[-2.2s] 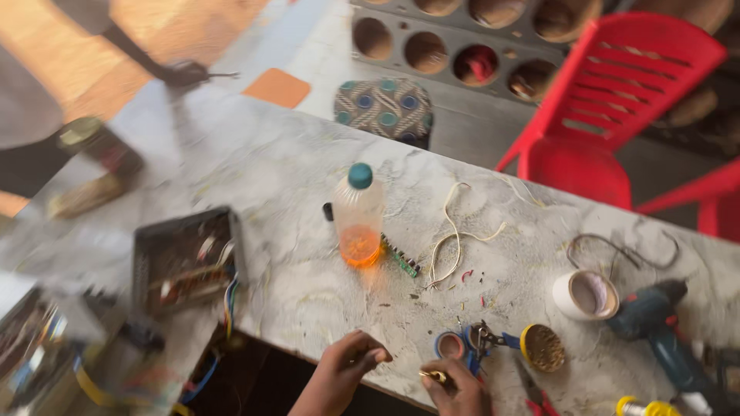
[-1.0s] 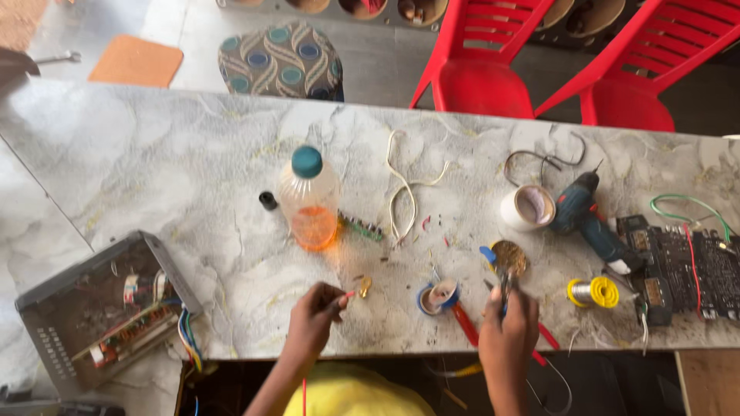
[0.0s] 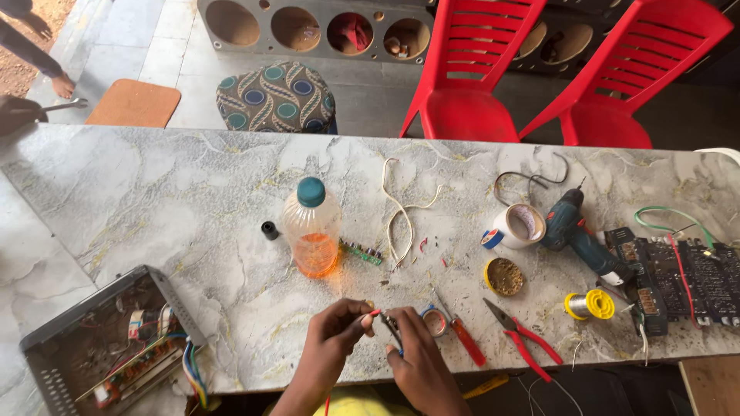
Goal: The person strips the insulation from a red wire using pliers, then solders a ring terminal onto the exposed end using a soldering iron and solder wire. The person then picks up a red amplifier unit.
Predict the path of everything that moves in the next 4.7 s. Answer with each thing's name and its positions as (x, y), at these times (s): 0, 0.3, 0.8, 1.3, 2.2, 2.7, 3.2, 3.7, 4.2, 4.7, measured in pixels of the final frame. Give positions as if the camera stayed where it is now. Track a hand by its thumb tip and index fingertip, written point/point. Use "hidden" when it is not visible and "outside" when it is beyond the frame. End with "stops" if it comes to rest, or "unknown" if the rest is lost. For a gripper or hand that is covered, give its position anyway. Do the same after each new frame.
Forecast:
red wire: (330, 391) (378, 313) (375, 317) (330, 367) outside (363, 298) (249, 362) (244, 398) (257, 395) (249, 397)
blue-handled wire cutters: (392, 330) (396, 328) (394, 332) (407, 345) (355, 379) (393, 317) (384, 310) (391, 351) (373, 397) (392, 347)
left hand: (369, 318)/(372, 314) (373, 321)/(376, 313) (372, 325)/(371, 321) (360, 363)/(327, 356) (344, 402)/(349, 325) (360, 306)/(362, 307) (361, 304)/(366, 301) (365, 344)/(371, 341) (362, 402)/(335, 384) (340, 349)/(312, 354)
right hand: (389, 348)/(388, 316) (395, 345)/(393, 311) (404, 355)/(396, 317) (386, 374)/(387, 350) (347, 371)/(350, 363) (389, 322)/(385, 303) (388, 325)/(381, 291) (398, 373)/(395, 331) outside/(375, 398) (382, 360)/(388, 338)

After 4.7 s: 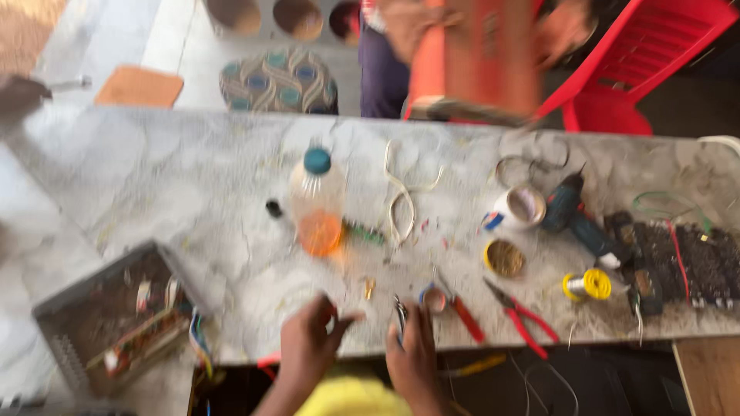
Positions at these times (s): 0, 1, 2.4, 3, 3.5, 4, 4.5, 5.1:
red wire: (269, 362) (343, 299) (395, 332) (448, 365) (473, 334) (472, 299) (458, 294) (506, 288)
brass ring terminal: (369, 288) (356, 299) hidden (461, 364) (486, 322) (486, 285) (472, 278) (529, 275)
blue-handled wire cutters: (401, 318) (448, 302) stops
red-handled needle-nose pliers: (519, 314) (519, 314) (519, 314) (519, 314) (511, 313) (466, 371) (485, 345) (509, 312)
left hand: (354, 318)/(327, 323) (335, 302)/(342, 300) (388, 339)/(391, 340) (446, 369)/(447, 367) (472, 338)/(471, 336) (469, 306)/(469, 304) (454, 299)/(455, 295) (503, 290)/(505, 293)
right hand: (392, 330)/(397, 310) (357, 301)/(356, 292) (407, 333)/(406, 326) (462, 361)/(462, 352) (516, 329)/(538, 308) (496, 360)/(464, 358) unknown

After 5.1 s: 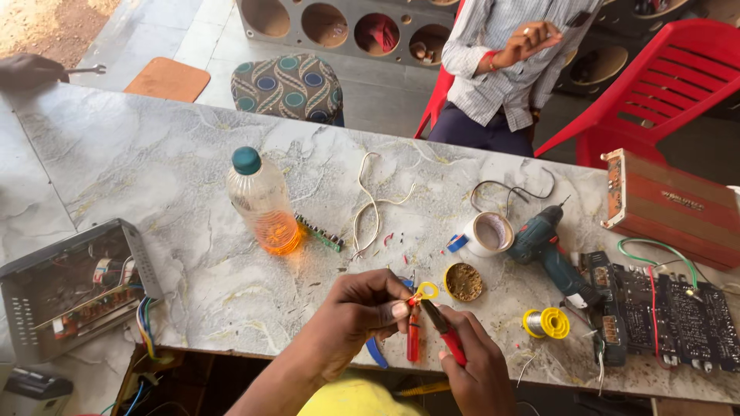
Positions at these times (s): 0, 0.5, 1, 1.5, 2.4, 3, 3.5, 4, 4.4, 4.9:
red wire: (410, 303) (399, 348) (398, 377) (408, 310) (435, 323) (427, 317) (432, 355) (439, 356) (347, 283) (382, 274)
brass ring terminal: (425, 291) (433, 295) (435, 308) (425, 300) (456, 318) (446, 312) (451, 352) (457, 358) (485, 352) (482, 334)
red-handled needle-nose pliers: (445, 333) (459, 336) (462, 348) (471, 366) (511, 344) (479, 353) (484, 360) (494, 364) (503, 370) (480, 381)
left hand: (406, 305)/(409, 307) (411, 308)/(413, 312) (415, 322)/(418, 329) (407, 320)/(410, 324) (428, 335)/(441, 326) (423, 325)/(431, 319) (429, 359)/(434, 362) (431, 363)/(442, 359) (443, 351)/(463, 345) (446, 332)/(461, 326)
right hand: (446, 355)/(443, 309) (460, 350)/(453, 301) (464, 363)/(457, 319) (453, 368)/(457, 329) (464, 327)/(474, 322) (468, 355)/(469, 316) (493, 375)/(475, 317) (512, 372)/(500, 332) (507, 378)/(508, 340) (480, 393)/(483, 347)

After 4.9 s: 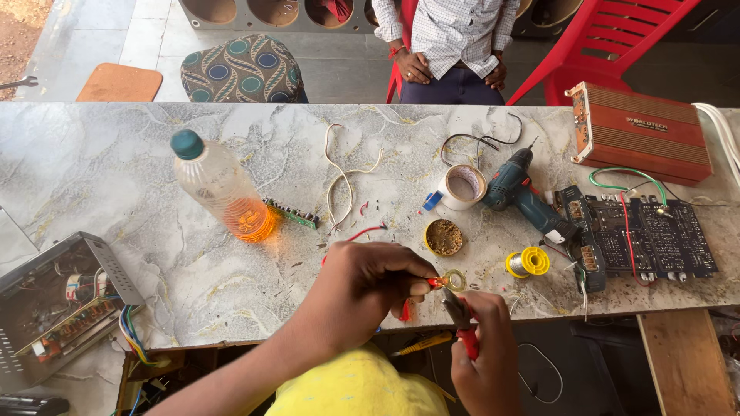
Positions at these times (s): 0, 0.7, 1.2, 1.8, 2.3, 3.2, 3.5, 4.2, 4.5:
red wire: (347, 240) (386, 262) (273, 256) (226, 265) (158, 204) (124, 241) (120, 249) (172, 226) (193, 227)
brass ring terminal: (452, 281) (489, 287) (381, 308) (300, 347) (249, 332) (236, 335) (233, 337) (263, 275) (277, 251)
red-handled needle-nose pliers: (464, 327) (497, 326) (404, 351) (336, 383) (309, 366) (295, 370) (292, 372) (288, 315) (289, 296)
left hand: (418, 286)/(432, 276) (440, 308)/(466, 290) (336, 309)/(360, 304) (257, 334)/(279, 336) (211, 310)/(235, 317) (188, 319)/(216, 318) (196, 322)/(212, 322) (229, 273)/(246, 270) (254, 252)/(264, 250)
right hand: (466, 338)/(462, 295) (506, 344)/(493, 302) (410, 368)/(407, 320) (338, 402)/(342, 358) (313, 378)/(313, 348) (289, 388)/(293, 356) (288, 392)/(297, 347) (284, 336)/(284, 319) (285, 314)/(282, 300)

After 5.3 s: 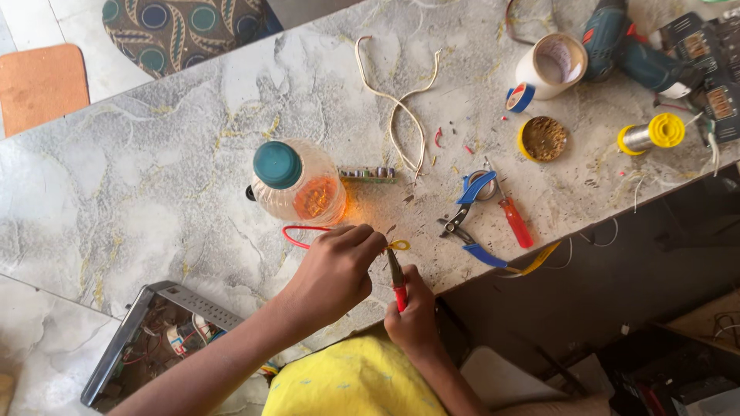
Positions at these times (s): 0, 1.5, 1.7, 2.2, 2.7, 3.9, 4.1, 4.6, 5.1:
red wire: (287, 235) (280, 282) (274, 292) (286, 286) (261, 257) (288, 272) (284, 279) (276, 286) (310, 306)
brass ring terminal: (399, 245) hidden (435, 313) (440, 308) (421, 268) (410, 248) (410, 251) (401, 251) (448, 262)
red-handled needle-nose pliers: (398, 283) (426, 315) (427, 319) (424, 312) (411, 288) (395, 276) (396, 279) (390, 274) (434, 298)
left hand: (361, 271)/(378, 250) (386, 314)/(408, 310) (388, 320)/(409, 316) (395, 311)/(409, 307) (371, 291)/(391, 275) (415, 317)/(385, 265) (411, 316)/(385, 268) (404, 302)/(382, 261) (436, 336)/(438, 297)
right hand: (402, 297)/(397, 283) (419, 356)/(423, 307) (425, 358)/(428, 312) (419, 338)/(416, 307) (395, 325)/(395, 283) (368, 288)/(378, 282) (367, 289)/(376, 282) (373, 283)/(383, 281) (419, 309)/(416, 299)

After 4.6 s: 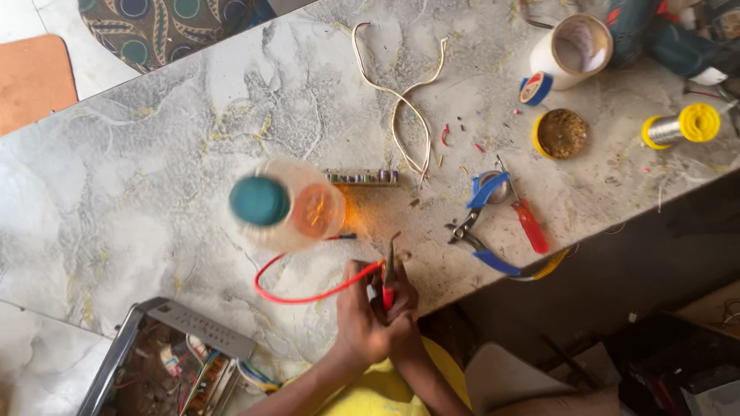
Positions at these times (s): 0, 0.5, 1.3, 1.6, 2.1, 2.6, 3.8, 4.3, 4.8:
red wire: (268, 296) (299, 334) (419, 415) (508, 383) outside outside outside outside outside
brass ring terminal: (401, 255) (452, 269) (432, 324) (423, 356) outside outside outside (478, 408) (477, 365)
red-handled needle-nose pliers: (390, 281) (437, 308) (480, 379) (602, 403) outside outside outside outside (474, 386)
left hand: (404, 312)/(381, 269) (440, 364)/(442, 323) (462, 368)/(466, 347) (430, 371)/(443, 350) outside/(472, 415) outside outside (449, 355)/(448, 364) (484, 371)/(484, 378)
right hand: (371, 290)/(382, 287) (421, 320)/(417, 308) (458, 392)/(458, 355) (542, 396)/(564, 371) outside outside outside outside outside/(468, 366)

